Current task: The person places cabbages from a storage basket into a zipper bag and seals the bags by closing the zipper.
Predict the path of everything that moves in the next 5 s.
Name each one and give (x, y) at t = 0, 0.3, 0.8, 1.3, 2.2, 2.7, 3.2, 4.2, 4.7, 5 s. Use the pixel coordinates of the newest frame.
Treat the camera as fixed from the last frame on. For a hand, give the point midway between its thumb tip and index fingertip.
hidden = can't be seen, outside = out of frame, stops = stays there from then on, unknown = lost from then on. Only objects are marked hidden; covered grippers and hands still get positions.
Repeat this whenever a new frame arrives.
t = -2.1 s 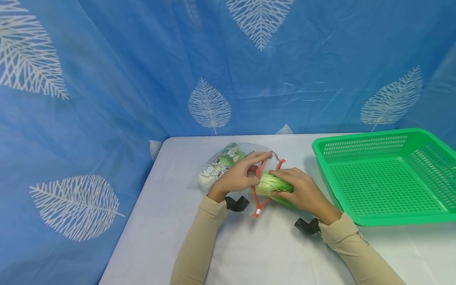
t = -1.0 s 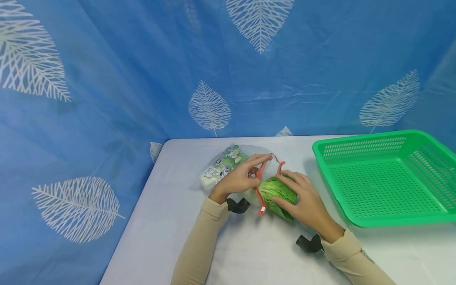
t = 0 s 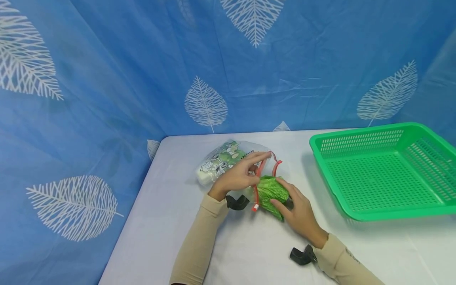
clear printed zipper bag with red seal: (234, 165) (233, 165) (234, 166) (233, 165) (252, 150) (259, 133) (255, 135) (221, 166) (236, 173) (236, 173)
green and white cabbage: (265, 192) (262, 190) (255, 183) (253, 169) (254, 147) (257, 138) (255, 139) (224, 165) (240, 174) (240, 173)
left hand: (267, 166) (268, 166) (265, 165) (251, 153) (235, 118) (235, 101) (248, 100) (238, 139) (278, 166) (278, 166)
right hand: (277, 191) (275, 189) (267, 176) (280, 161) (279, 130) (285, 103) unknown

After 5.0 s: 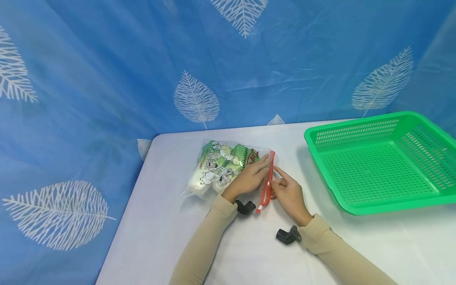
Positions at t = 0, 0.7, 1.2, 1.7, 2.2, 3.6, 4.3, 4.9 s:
left hand: (272, 162) (261, 178) (256, 209) (256, 208) (259, 213) (265, 216) (268, 216) (269, 218)
right hand: (275, 174) (276, 195) (265, 207) (264, 212) (262, 215) (268, 196) (266, 193) (268, 187)

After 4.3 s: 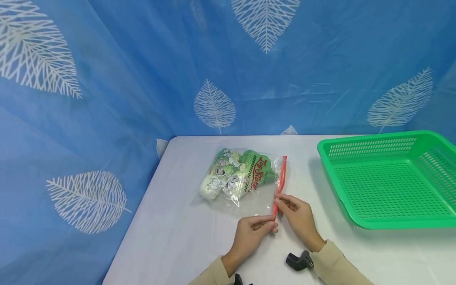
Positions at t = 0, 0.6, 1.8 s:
left hand: (278, 222) (279, 224) (283, 231)
right hand: (277, 199) (279, 194) (284, 157)

